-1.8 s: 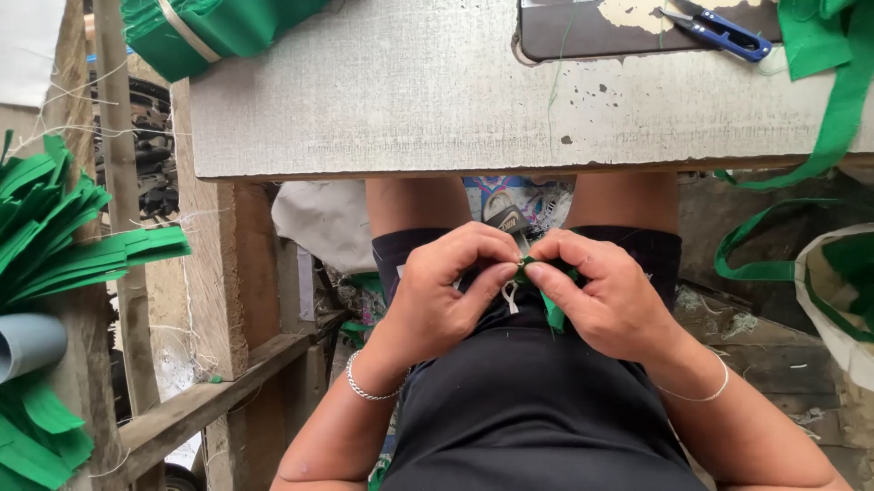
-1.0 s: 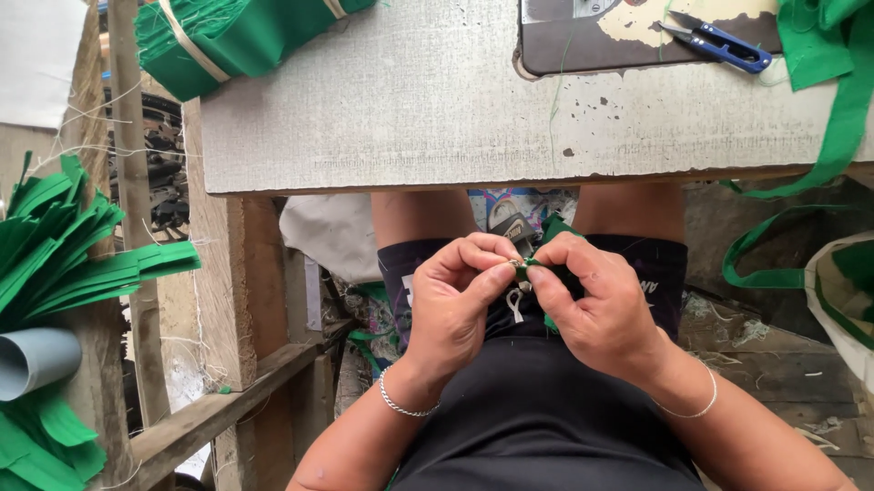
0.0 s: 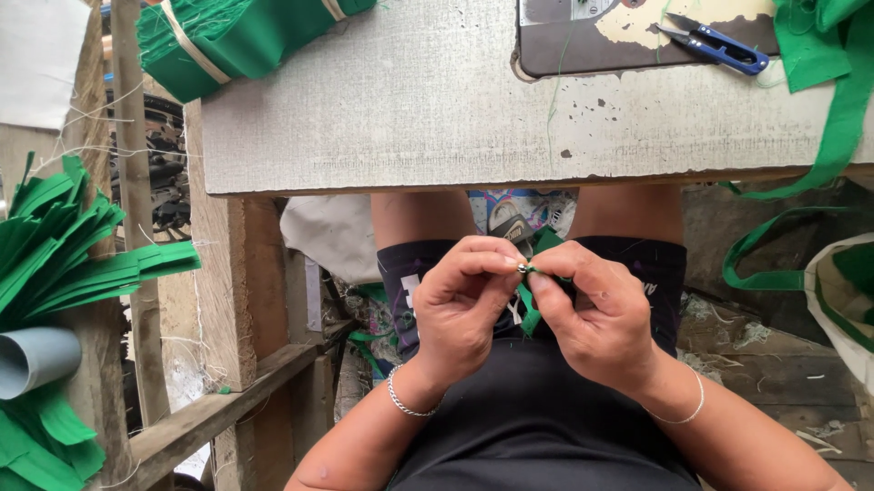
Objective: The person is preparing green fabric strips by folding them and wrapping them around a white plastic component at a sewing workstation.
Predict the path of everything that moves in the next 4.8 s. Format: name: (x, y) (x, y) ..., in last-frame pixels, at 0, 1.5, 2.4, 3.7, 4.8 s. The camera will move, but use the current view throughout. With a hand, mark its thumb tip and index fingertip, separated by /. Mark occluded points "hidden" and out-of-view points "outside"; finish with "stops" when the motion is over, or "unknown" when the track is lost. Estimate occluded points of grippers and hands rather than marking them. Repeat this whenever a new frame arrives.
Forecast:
green fabric panel with zipper: (537, 282) (495, 293) (501, 289) (489, 287) (498, 297)
left hand: (524, 274)/(517, 269) (486, 257)/(489, 254) (488, 263)/(490, 263) (481, 253)/(482, 248) (482, 261)/(484, 259)
right hand: (534, 272)/(526, 280) (507, 254)/(500, 261) (507, 263)/(508, 266) (505, 252)/(496, 261) (499, 258)/(500, 269)

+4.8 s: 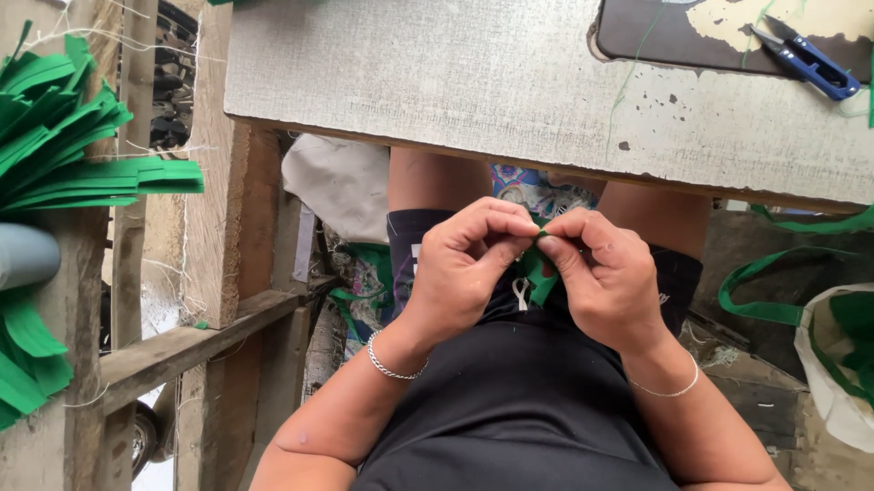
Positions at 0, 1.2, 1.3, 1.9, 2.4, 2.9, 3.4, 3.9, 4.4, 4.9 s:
green fabric panel with zipper: (539, 277) (545, 285) (546, 286) (547, 291) (549, 284) (556, 271) (557, 249) (559, 240) (555, 243) (548, 255)
left hand: (532, 236)/(537, 234) (525, 227)/(535, 216) (524, 226)/(536, 217) (525, 237)/(530, 229) (531, 250)/(538, 248) (537, 255)/(531, 248) (534, 246)/(531, 241) (527, 244)/(524, 242) (529, 249)/(533, 243) (539, 255)/(536, 236)
right hand: (545, 236)/(544, 248) (541, 226)/(538, 232) (541, 224)/(538, 230) (536, 238)/(535, 240) (546, 258)/(539, 258) (547, 256)/(542, 257) (549, 253)/(546, 253) (549, 248)/(549, 248) (552, 255)/(552, 255) (548, 248)/(543, 248)

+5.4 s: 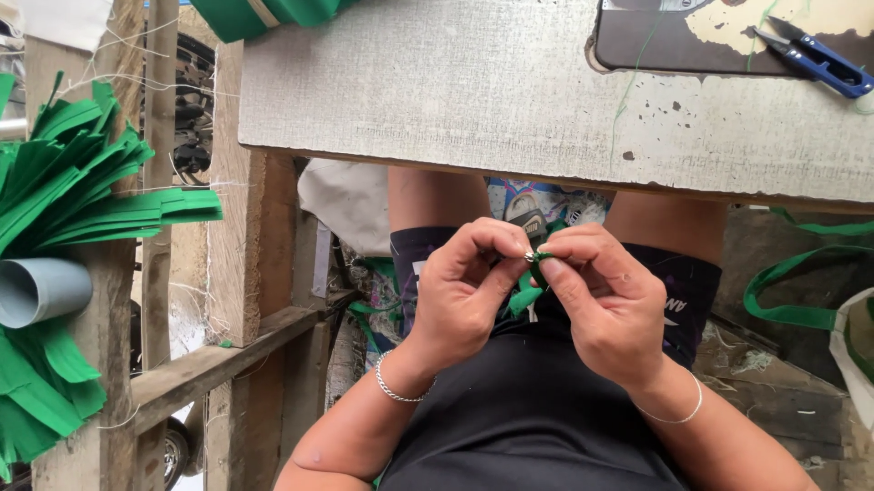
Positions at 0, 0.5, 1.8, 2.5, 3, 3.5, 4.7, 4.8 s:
green fabric panel with zipper: (530, 284) (544, 252) (515, 280) (526, 285) (514, 283) (518, 271) outside outside
small metal zipper slider: (530, 255) (532, 262) hidden (514, 266) (511, 258) (500, 245) hidden hidden
left hand: (527, 260)/(521, 253) (526, 264)/(525, 259) (501, 263)/(507, 263) (505, 268)/(510, 265) (499, 260)/(504, 257) (499, 251)/(501, 232) (391, 141)/(372, 156) (379, 147)/(385, 141)
right hand: (550, 258)/(544, 254) (541, 265)/(543, 269) (529, 273)/(522, 265) (535, 261)/(526, 271) (532, 254)/(519, 251) (531, 251)/(520, 203) (347, 154)/(387, 163) (389, 132)/(251, 115)

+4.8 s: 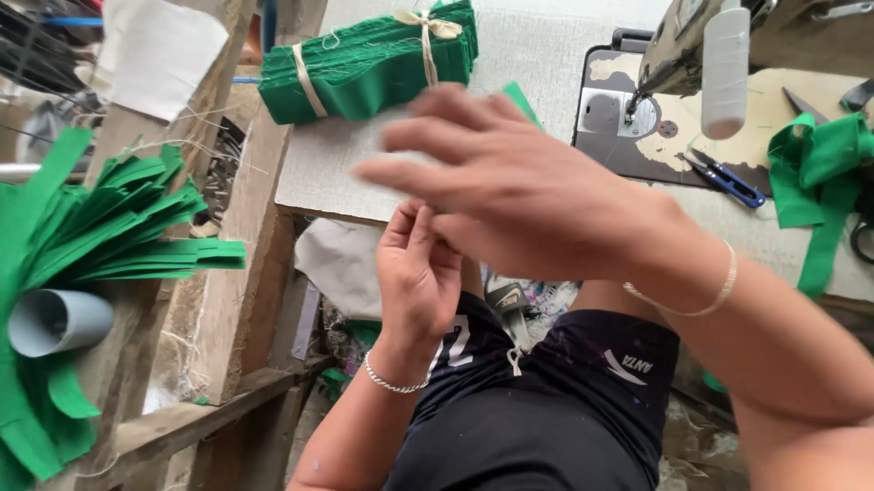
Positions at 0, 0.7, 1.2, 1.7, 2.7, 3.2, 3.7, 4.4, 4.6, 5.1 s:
green fabric panel with zipper: (519, 104) (455, 146) (458, 147) (455, 148) (468, 148) (463, 151) (463, 154) (474, 152) (478, 155) (480, 158)
small metal zipper slider: hidden (453, 259) (457, 253) hidden hidden (464, 247) (474, 253) (495, 253) (498, 259) (501, 262)
left hand: (426, 211)/(430, 207) (440, 255)/(444, 251) (454, 256)/(456, 250) (470, 256)/(454, 241) (470, 248)/(445, 256) (458, 247)/(461, 242) (472, 254)/(468, 244) (489, 257)/(490, 252) (496, 263)/(493, 257) (499, 265)/(497, 261)
right hand: (452, 199)/(363, 179) (459, 272)/(459, 243) (465, 255)/(466, 252) (465, 246)/(473, 252) (474, 240)/(481, 243) (470, 245)/(470, 242) (475, 241)/(469, 240) (502, 255)/(493, 270) (503, 258)/(497, 280) (519, 259)/(512, 276)

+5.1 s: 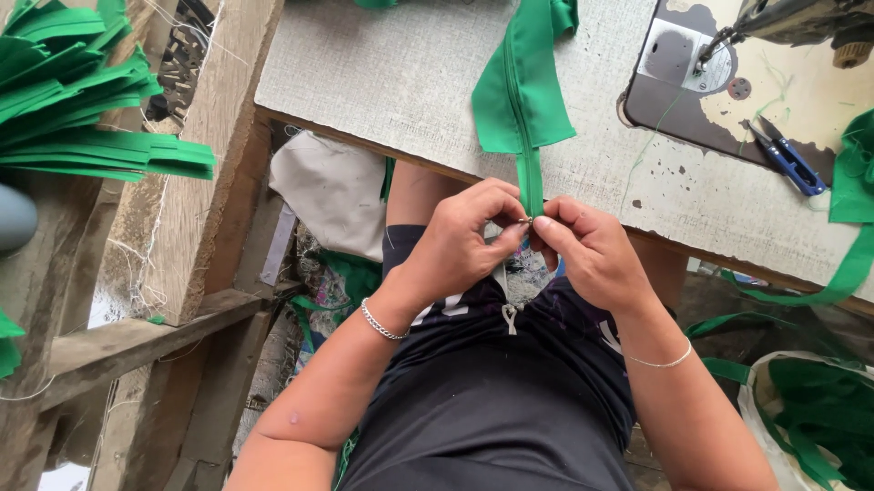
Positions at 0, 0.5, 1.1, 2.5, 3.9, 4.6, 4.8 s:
green fabric panel with zipper: (523, 87) (535, 93) (529, 84) (536, 75) (491, 72) (465, 64) (461, 62)
small metal zipper slider: (526, 221) (533, 221) (536, 215) (550, 208) hidden hidden hidden
left hand: (523, 224)/(521, 219) (527, 225)/(524, 227) (538, 219)/(532, 214) (538, 206)/(538, 209) (503, 189)/(490, 175) (450, 190)/(460, 192) (437, 179)/(447, 194)
right hand: (543, 219)/(531, 237) (548, 219)/(547, 247) (548, 225)/(532, 219) (556, 218)/(550, 220) (512, 198)/(513, 178) (467, 183)/(469, 184) (458, 183)/(458, 180)

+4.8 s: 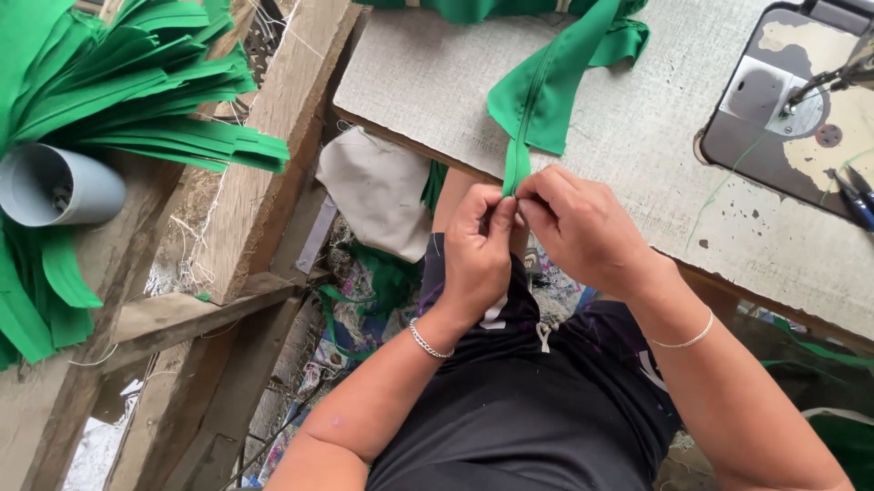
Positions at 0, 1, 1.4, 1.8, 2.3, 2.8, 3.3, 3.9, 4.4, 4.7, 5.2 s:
green fabric panel with zipper: (549, 82) (537, 83) (551, 91) (564, 95) (595, 110) (599, 104) (593, 105) (598, 106) (611, 117) (625, 151) (640, 203)
small metal zipper slider: hidden (511, 190) (507, 191) (504, 192) (500, 194) hidden hidden (517, 196) (557, 223) (589, 202) (639, 224)
left hand: (509, 197)/(516, 212) (520, 219)/(516, 206) (481, 177)/(488, 202) (487, 177)/(485, 210) (478, 182)/(493, 216) (487, 182)/(498, 215) (495, 185)/(501, 219) (502, 193)/(508, 217) (549, 236)/(546, 257) (539, 263)/(533, 288) (562, 249)/(609, 220)
right hand: (525, 201)/(526, 198) (519, 188)/(527, 187) (502, 181)/(511, 188) (503, 186)/(521, 198) (513, 193)/(518, 199) (510, 193)/(522, 204) (520, 182)/(526, 196) (531, 195)/(532, 201) (576, 219)/(572, 234) (607, 197)/(606, 215) (654, 221)/(650, 229)

